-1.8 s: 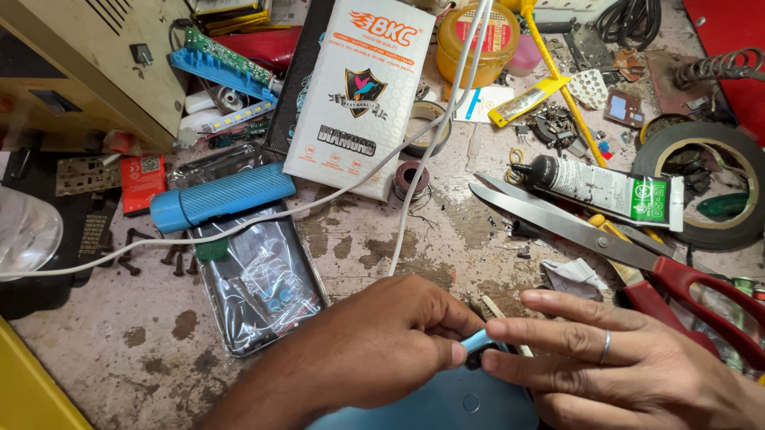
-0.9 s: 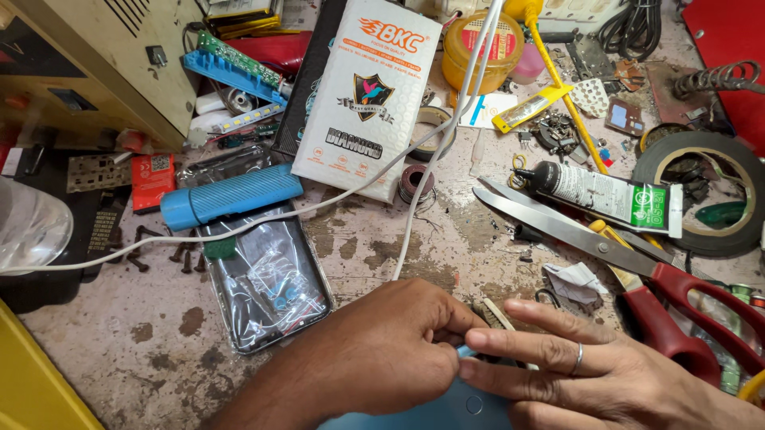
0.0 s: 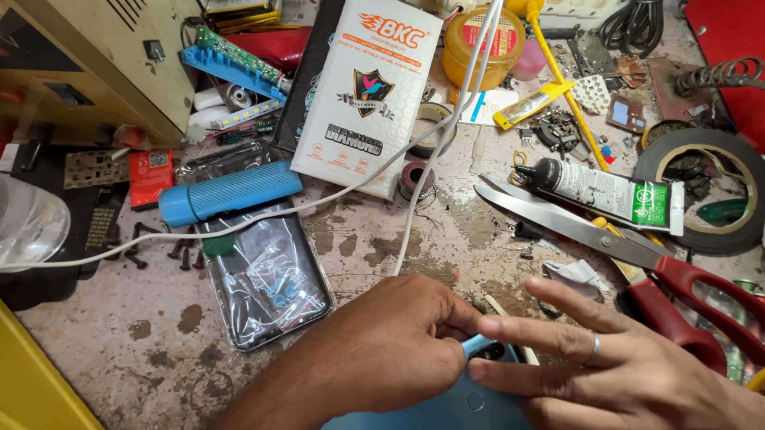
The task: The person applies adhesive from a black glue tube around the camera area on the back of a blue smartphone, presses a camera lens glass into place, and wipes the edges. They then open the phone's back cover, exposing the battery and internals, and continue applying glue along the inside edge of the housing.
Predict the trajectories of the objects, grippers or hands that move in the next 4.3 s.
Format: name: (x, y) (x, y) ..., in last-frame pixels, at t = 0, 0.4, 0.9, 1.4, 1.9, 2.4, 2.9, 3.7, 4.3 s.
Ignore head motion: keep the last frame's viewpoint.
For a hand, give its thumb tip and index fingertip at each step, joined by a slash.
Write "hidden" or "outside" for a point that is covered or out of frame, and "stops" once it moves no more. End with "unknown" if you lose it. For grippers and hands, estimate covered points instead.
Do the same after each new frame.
left hand: (438, 356)/(488, 338) (440, 359)/(495, 351) (439, 359)/(494, 352) (448, 360)/(491, 355) (439, 359)/(499, 347) (438, 357)/(497, 346) (437, 358)/(480, 345) (435, 360)/(479, 356) (434, 356)/(475, 351)
right hand: (555, 416)/(541, 402) (543, 376)/(543, 388) (560, 403)/(567, 401) (558, 386)/(570, 392) (562, 404)/(575, 399) (561, 408)/(557, 400) (552, 403)/(551, 394) (557, 407)/(567, 393) (551, 405)/(557, 394)

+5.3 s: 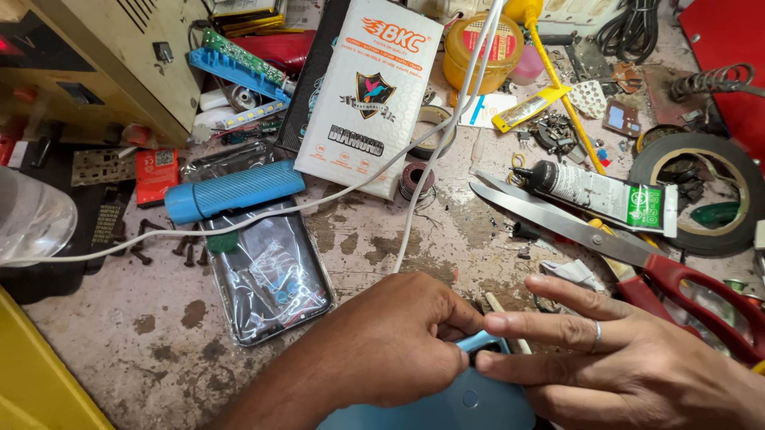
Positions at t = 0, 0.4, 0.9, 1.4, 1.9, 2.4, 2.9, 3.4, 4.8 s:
left hand: (442, 361)/(477, 345) (452, 362)/(493, 350) (442, 364)/(486, 349) (437, 364)/(482, 346) (443, 362)/(491, 349) (441, 364)/(488, 351) (455, 365)/(495, 352) (464, 364)/(490, 347) (450, 382)/(487, 352)
right hand: (561, 420)/(571, 397) (552, 390)/(561, 391) (559, 406)/(576, 395) (558, 410)/(577, 400) (567, 404)/(568, 395) (561, 408)/(552, 383) (562, 387)/(575, 390) (566, 386)/(590, 393) (559, 408)/(559, 389)

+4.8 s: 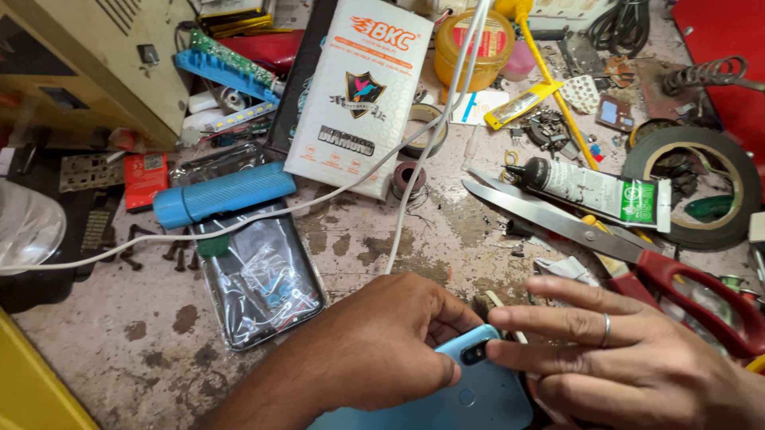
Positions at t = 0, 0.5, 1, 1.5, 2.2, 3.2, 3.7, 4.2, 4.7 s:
left hand: (446, 382)/(483, 351) (457, 359)/(483, 341) (454, 362)/(481, 344) (457, 360)/(472, 346) (458, 360)/(469, 346) (459, 364)/(479, 345) (430, 362)/(450, 361) (426, 367)/(450, 352) (439, 372)/(480, 346)
right hand: (556, 406)/(555, 387) (549, 415)/(527, 395) (547, 384)/(569, 386) (550, 404)/(514, 372) (537, 385)/(525, 368) (538, 411)/(505, 368) (537, 405)/(546, 390) (532, 415)/(531, 400) (549, 409)/(567, 397)

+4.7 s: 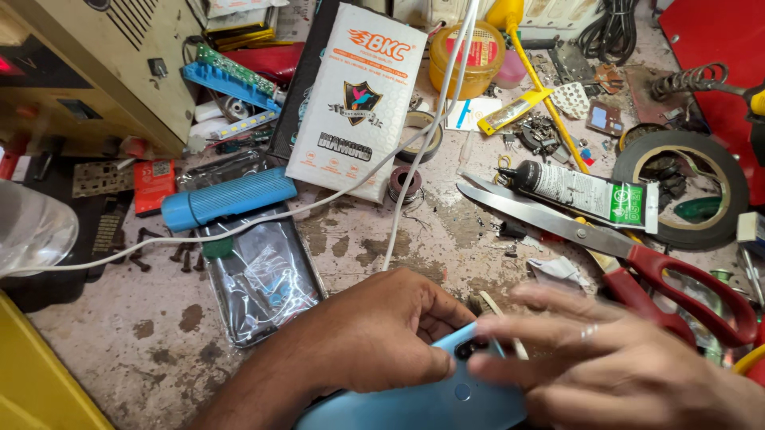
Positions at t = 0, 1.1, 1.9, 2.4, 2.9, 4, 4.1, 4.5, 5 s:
blue smartphone: (424, 394) (422, 395) (421, 395) (422, 393) (422, 394) (425, 392) (426, 387) (499, 246) (468, 320)
left hand: (436, 371)/(476, 347) (436, 383)/(472, 353) (425, 380)/(480, 353) (427, 380)/(480, 347) (430, 379)/(476, 347) (431, 369)/(476, 342) (452, 357)/(483, 333) (432, 240)/(435, 194) (382, 254)/(398, 238)
right hand: (543, 407)/(561, 395) (538, 409)/(544, 396) (531, 411)/(535, 396) (548, 416)/(567, 372) (551, 411)/(549, 393) (557, 397)/(561, 338) (584, 319)/(581, 289) (578, 304)/(560, 281) (541, 330)/(543, 303)

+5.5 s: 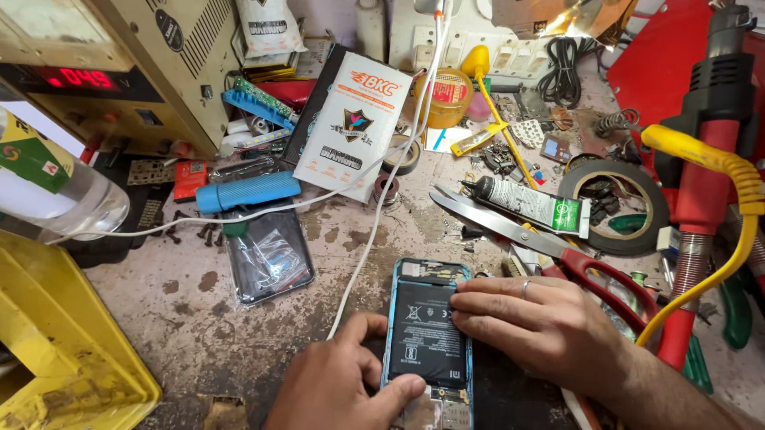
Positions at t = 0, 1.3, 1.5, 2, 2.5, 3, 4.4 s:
black glue tube with white and green label: (531, 205) (527, 208) (554, 202) (526, 244) (525, 255) (527, 254) (569, 223)
left hand: (411, 389)/(381, 329) (444, 369)/(399, 275) (441, 295)/(398, 232) (442, 234)/(430, 209) (434, 234)/(428, 225) (436, 243)/(406, 234) (443, 257)/(434, 253)
right hand: (487, 338)/(460, 316) (532, 224)/(538, 188) (543, 217)/(555, 182) (570, 240)/(545, 220) (557, 258)/(520, 237) (557, 249)/(520, 237) (589, 224)/(572, 198)

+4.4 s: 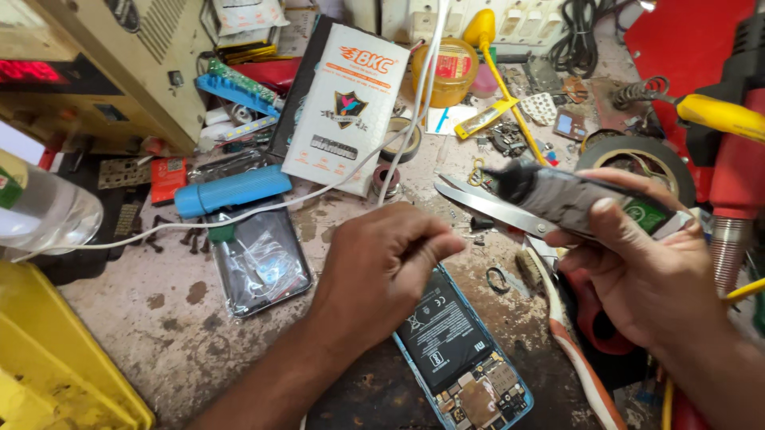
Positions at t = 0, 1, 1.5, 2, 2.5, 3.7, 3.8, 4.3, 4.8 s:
blue smartphone: (454, 346) (454, 346) (454, 346) (454, 346) (446, 325) stops
black glue tube with white and green label: (586, 205) (530, 248) (545, 271) (497, 278) (572, 220) (535, 259) (536, 259) (542, 255) (544, 258)
left hand: (451, 250)/(441, 245) (417, 236)/(386, 246) (363, 310)/(354, 264) (358, 270)/(364, 270) (391, 268)/(380, 267) (374, 266)/(390, 266) (379, 265)/(390, 266) (382, 264)/(391, 266) (388, 275)/(390, 271)
right hand: (609, 207)/(588, 177) (559, 245)/(539, 219) (536, 282)/(536, 247) (500, 289)/(491, 256) (579, 232)/(575, 207) (525, 272)/(520, 234) (524, 273)/(520, 234) (534, 267)/(530, 231) (535, 269)/(532, 234)

